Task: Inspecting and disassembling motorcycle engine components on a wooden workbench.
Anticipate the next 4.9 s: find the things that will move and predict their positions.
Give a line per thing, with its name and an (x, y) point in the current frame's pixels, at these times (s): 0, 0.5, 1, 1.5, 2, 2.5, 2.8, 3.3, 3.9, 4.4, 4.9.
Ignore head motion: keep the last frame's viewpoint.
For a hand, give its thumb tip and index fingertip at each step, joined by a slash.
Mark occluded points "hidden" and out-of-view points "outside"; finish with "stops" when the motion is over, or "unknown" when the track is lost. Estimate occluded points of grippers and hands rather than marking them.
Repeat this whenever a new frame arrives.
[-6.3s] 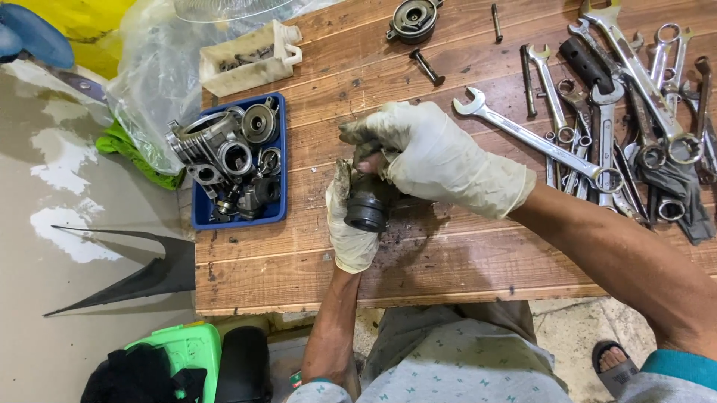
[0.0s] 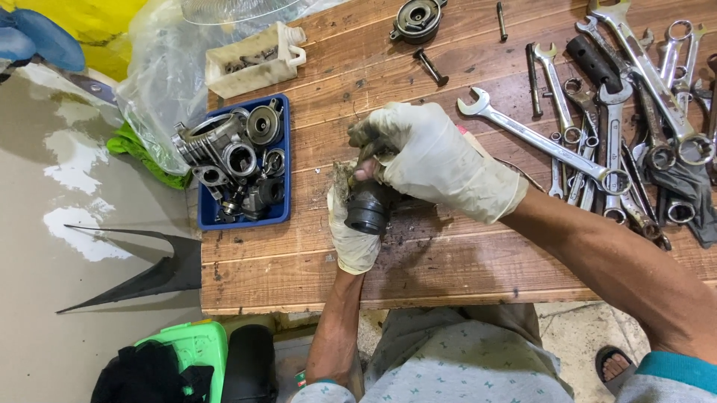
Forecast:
engine cylinder head with black intake pipe: (373, 196) (373, 197) (373, 198) (373, 199) (374, 197) (374, 197) (374, 196) (373, 195) (380, 185) (386, 176) (390, 169)
left hand: (333, 191)/(334, 171) (334, 191)/(336, 171) (337, 190)/(349, 178) (335, 190)/(351, 180) (330, 190)/(346, 179) (328, 189)/(345, 176) (329, 188)/(346, 174) (329, 187)/(347, 171) (377, 210)/(351, 169) (314, 167)/(332, 113) (373, 185)/(362, 144)
right hand: (358, 175)/(349, 149) (359, 175)/(352, 147) (365, 174)/(357, 141) (352, 178)/(355, 150) (350, 172)/(349, 149) (350, 176)/(344, 148) (353, 179)/(350, 135) (353, 179)/(353, 140) (385, 175)/(390, 120) (408, 223)/(434, 160) (413, 151)/(405, 113)

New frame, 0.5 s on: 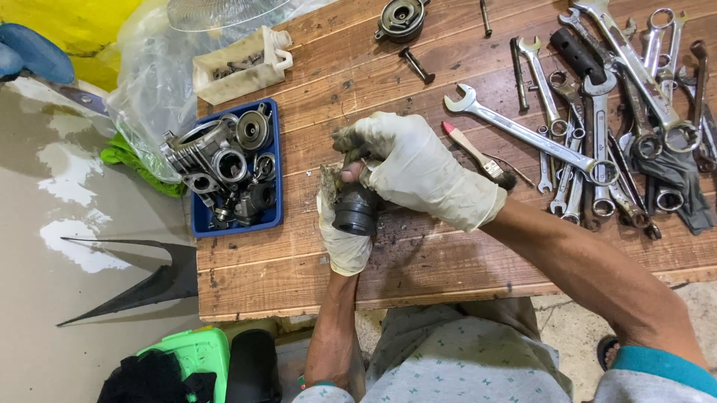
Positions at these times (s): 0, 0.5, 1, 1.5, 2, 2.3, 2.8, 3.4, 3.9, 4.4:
engine cylinder head with black intake pipe: (362, 198) (362, 200) (362, 200) (363, 198) (363, 198) (363, 198) (362, 197) (368, 187) (371, 177) (376, 170)
left hand: (324, 194)/(326, 174) (327, 193)/(339, 180) (325, 193)/(341, 183) (320, 193)/(336, 181) (318, 192)/(335, 179) (319, 191)/(335, 176) (319, 190)/(337, 173) (366, 211)/(339, 172) (299, 171)/(315, 117) (360, 186)/(348, 146)
right hand: (344, 177)/(336, 150) (350, 176)/(340, 143) (338, 181)/(338, 153) (335, 174)/(332, 152) (334, 179)/(327, 151) (337, 181)/(332, 138) (338, 181)/(335, 142) (368, 177)/(371, 121) (396, 223)/(417, 160) (397, 151)/(389, 113)

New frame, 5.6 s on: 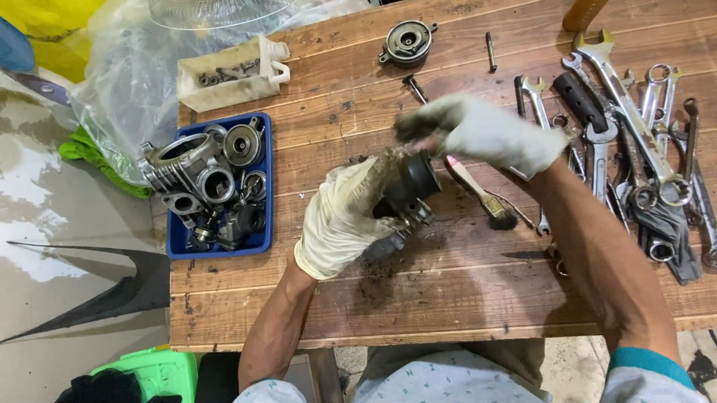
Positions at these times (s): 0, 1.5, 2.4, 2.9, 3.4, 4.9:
slim dark metal bolt: (491, 52) (451, 192) hidden hidden hidden hidden
left hand: (413, 222)/(402, 155) (421, 203)/(397, 155) (401, 206)/(382, 151) (410, 200)/(378, 150) (398, 205)/(380, 152) (395, 194)/(376, 151)
right hand: (417, 162)/(397, 122) (453, 183)/(478, 153) (469, 180)/(468, 165) (476, 180)/(470, 164) (463, 187)/(462, 167) (437, 179)/(430, 180)

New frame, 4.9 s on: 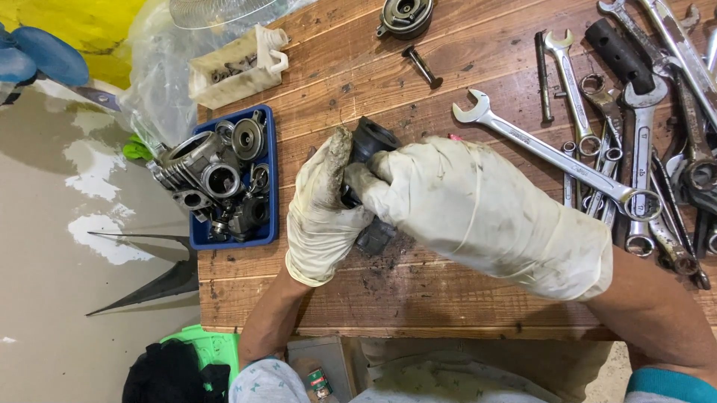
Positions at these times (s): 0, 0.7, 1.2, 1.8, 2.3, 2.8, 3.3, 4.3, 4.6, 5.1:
left hand: (373, 184)/(341, 140) (382, 179)/(344, 141) (382, 190)/(330, 133) (383, 189)/(333, 131) (373, 185)/(338, 140) (365, 184)/(335, 137) (368, 183)/(329, 134) (377, 194)/(326, 136) stops
right hand: (382, 170)/(375, 172) (411, 177)/(403, 184) (421, 171)/(415, 182) (425, 174)/(416, 188) (397, 170)/(353, 166) (387, 177)/(368, 183) (382, 180)/(381, 189) (386, 174)/(374, 183) (386, 169)/(370, 178) (388, 172)/(367, 179)

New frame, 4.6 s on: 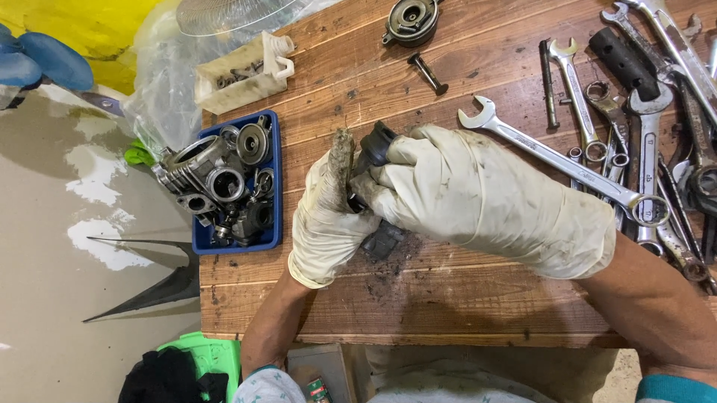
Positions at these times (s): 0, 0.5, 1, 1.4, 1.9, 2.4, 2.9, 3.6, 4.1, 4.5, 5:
left hand: (382, 194)/(338, 140) (384, 195)/(334, 140) (366, 190)/(338, 138) (382, 194)/(335, 136) (391, 198)/(339, 137) (380, 197)/(328, 159) (384, 196)/(354, 142) (375, 196)/(354, 144) (378, 193)/(353, 134) (376, 196)/(357, 143) (376, 191)/(353, 159)
right hand: (399, 172)/(383, 181) (401, 176)/(380, 182) (401, 178)/(375, 184) (399, 176)/(369, 182) (423, 164)/(393, 145) (388, 194)/(416, 155) (380, 169)/(381, 161) (376, 164)/(375, 156) (363, 162)/(377, 153) (372, 166)/(372, 159) (372, 171)/(378, 156)

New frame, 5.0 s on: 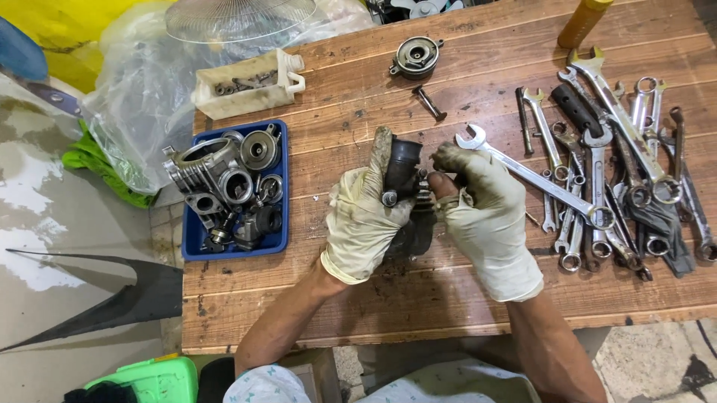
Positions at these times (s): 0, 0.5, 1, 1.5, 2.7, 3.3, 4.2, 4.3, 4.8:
left hand: (407, 193)/(388, 165) (410, 190)/(389, 179) (414, 191)/(389, 174) (406, 198)/(376, 131) (405, 196)/(379, 152) (401, 197)/(380, 153) (408, 198)/(381, 154) (407, 197)/(381, 155) (412, 197)/(380, 146)
right hand: (424, 172)/(433, 159) (419, 166)/(425, 171) (427, 183)/(425, 174) (508, 160)/(510, 133) (445, 179)/(423, 168) (435, 169)/(424, 167) (420, 169)/(430, 160) stops

